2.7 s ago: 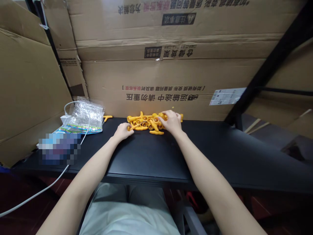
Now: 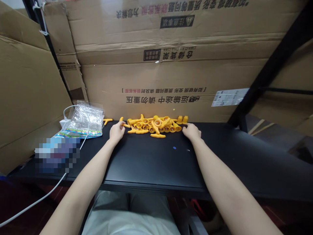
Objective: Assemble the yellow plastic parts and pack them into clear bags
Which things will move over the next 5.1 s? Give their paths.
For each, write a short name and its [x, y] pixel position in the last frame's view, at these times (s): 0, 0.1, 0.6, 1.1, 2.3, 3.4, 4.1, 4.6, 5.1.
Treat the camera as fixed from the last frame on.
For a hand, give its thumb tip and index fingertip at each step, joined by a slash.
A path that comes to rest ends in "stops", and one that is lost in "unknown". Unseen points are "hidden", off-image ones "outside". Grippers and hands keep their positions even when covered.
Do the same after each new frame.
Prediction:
yellow T-shaped corkscrew handle: [122, 123] [122, 122] [114, 116] [118, 126] [109, 120] [108, 119] [110, 121] stops
yellow T-shaped corkscrew handle: hidden hidden hidden hidden hidden [182, 127] [133, 120] [133, 122] [133, 124]
yellow plastic corkscrew sleeve: hidden hidden hidden hidden hidden [174, 117] [143, 122] [146, 123] [146, 123]
left hand: [123, 127]/[125, 124] [122, 127]/[124, 124] [118, 124]/[119, 119] [120, 132]/[122, 126] [110, 126]/[109, 120] [114, 124]/[115, 119] [133, 125]/[134, 117] [134, 128]/[135, 122] [134, 130]/[135, 123]
right hand: [184, 127]/[184, 124] [183, 125]/[182, 123] [178, 126]/[176, 124] [176, 126]/[175, 123] [176, 126]/[175, 124] [180, 121]/[177, 123] [148, 127]/[142, 121] [146, 131]/[144, 126] [146, 130]/[145, 125]

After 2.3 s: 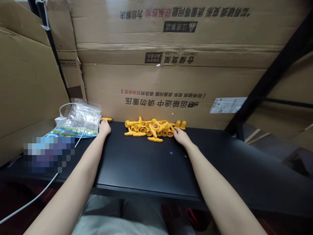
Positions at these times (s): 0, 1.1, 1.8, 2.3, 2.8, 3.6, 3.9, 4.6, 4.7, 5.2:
yellow T-shaped corkscrew handle: hidden [180, 131] [131, 122] [131, 124] [131, 125] [130, 127] [121, 123] [108, 115] [108, 114] [112, 118]
yellow plastic corkscrew sleeve: hidden [173, 121] [141, 124] [144, 126] [144, 126] [145, 126] [154, 125] [185, 131] stops
left hand: [107, 126]/[107, 120] [111, 125]/[113, 119] [130, 126]/[132, 119] [132, 130]/[133, 123] [131, 132]/[133, 125] [130, 132]/[130, 128] [121, 126]/[123, 124] [111, 125]/[112, 116] [110, 125]/[112, 116] [110, 125]/[115, 119]
right hand: [174, 130]/[173, 128] [178, 125]/[175, 127] [145, 129]/[140, 123] [144, 133]/[141, 128] [144, 132]/[143, 127] [144, 130]/[143, 128] [150, 126]/[148, 123] [183, 129]/[184, 129] [182, 130]/[183, 129] [180, 132]/[182, 131]

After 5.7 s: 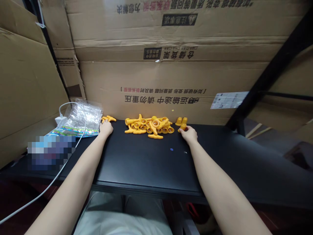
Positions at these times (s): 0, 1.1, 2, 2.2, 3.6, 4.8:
yellow plastic corkscrew sleeve: [183, 127] [178, 124] [174, 121] stops
left hand: [110, 126]/[111, 124] [115, 126]/[117, 122] [121, 129]/[125, 124] [121, 129]/[125, 124] [130, 125]/[132, 115] [128, 128]/[129, 120]
right hand: [179, 129]/[182, 127] [177, 129]/[178, 129] [175, 126]/[174, 124] [177, 123]/[175, 124] [144, 125]/[139, 119] [141, 129]/[141, 125]

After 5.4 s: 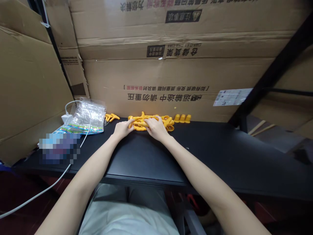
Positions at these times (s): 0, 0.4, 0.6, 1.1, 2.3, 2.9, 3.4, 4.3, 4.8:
yellow T-shaped corkscrew handle: [132, 122] [131, 123] [131, 123] [131, 123] [122, 119] [119, 115] [112, 112] [118, 119] [117, 119]
yellow plastic corkscrew sleeve: [145, 121] [144, 123] [144, 123] [145, 122] [186, 124] [180, 122] stops
left hand: [133, 126]/[133, 120] [132, 126]/[133, 122] [132, 126]/[133, 121] [133, 127]/[133, 122] [122, 122]/[125, 119] [121, 123]/[123, 115] [115, 120]/[115, 113] [119, 124]/[121, 121] [120, 123]/[121, 121]
right hand: [146, 125]/[143, 122] [143, 128]/[142, 124] [143, 128]/[142, 125] [146, 126]/[142, 124] [183, 125]/[186, 125] [177, 128]/[176, 126] [177, 128]/[176, 126] [177, 128]/[176, 126] [176, 127]/[174, 124]

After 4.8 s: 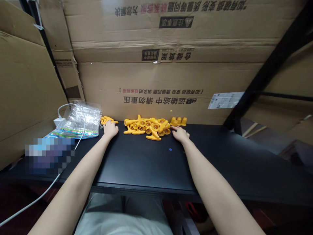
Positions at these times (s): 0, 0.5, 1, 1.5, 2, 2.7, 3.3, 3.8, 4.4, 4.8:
yellow T-shaped corkscrew handle: hidden hidden hidden [160, 123] [152, 120] [131, 124] [127, 119] [128, 122] stops
yellow plastic corkscrew sleeve: hidden hidden hidden [153, 121] [139, 109] [133, 115] [140, 123] stops
left hand: [116, 126]/[117, 125] [119, 127]/[122, 126] [124, 128]/[127, 128] [124, 128]/[128, 128] [133, 126]/[135, 120] [131, 124]/[131, 128] [129, 125]/[133, 120] [127, 125]/[131, 114] [129, 128]/[130, 116] [128, 127]/[129, 116]
right hand: [173, 130]/[171, 127] [172, 130]/[171, 126] [169, 118]/[167, 121] [157, 121]/[159, 123] [147, 119]/[150, 119] [137, 129]/[133, 126] [140, 126]/[138, 122] [140, 127]/[137, 123] [142, 127]/[140, 126] [140, 128]/[137, 124]

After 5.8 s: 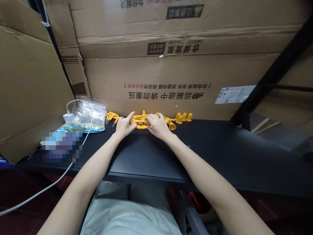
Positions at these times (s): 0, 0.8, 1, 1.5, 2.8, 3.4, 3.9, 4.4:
yellow T-shaped corkscrew handle: [133, 120] [133, 120] [132, 120] [132, 120] [124, 118] [124, 117] [112, 112] [117, 114]
yellow plastic corkscrew sleeve: [145, 119] [146, 120] [146, 120] [146, 121] [190, 122] [184, 119] stops
left hand: [134, 123]/[134, 112] [134, 124]/[135, 112] [134, 123]/[134, 112] [134, 123]/[134, 112] [127, 122]/[129, 119] [126, 122]/[129, 118] [118, 119]/[117, 110] [117, 120]/[118, 115]
right hand: [148, 123]/[144, 121] [147, 125]/[144, 122] [145, 124]/[144, 120] [147, 125]/[145, 122] [190, 125]/[191, 123] [182, 126]/[181, 124] stops

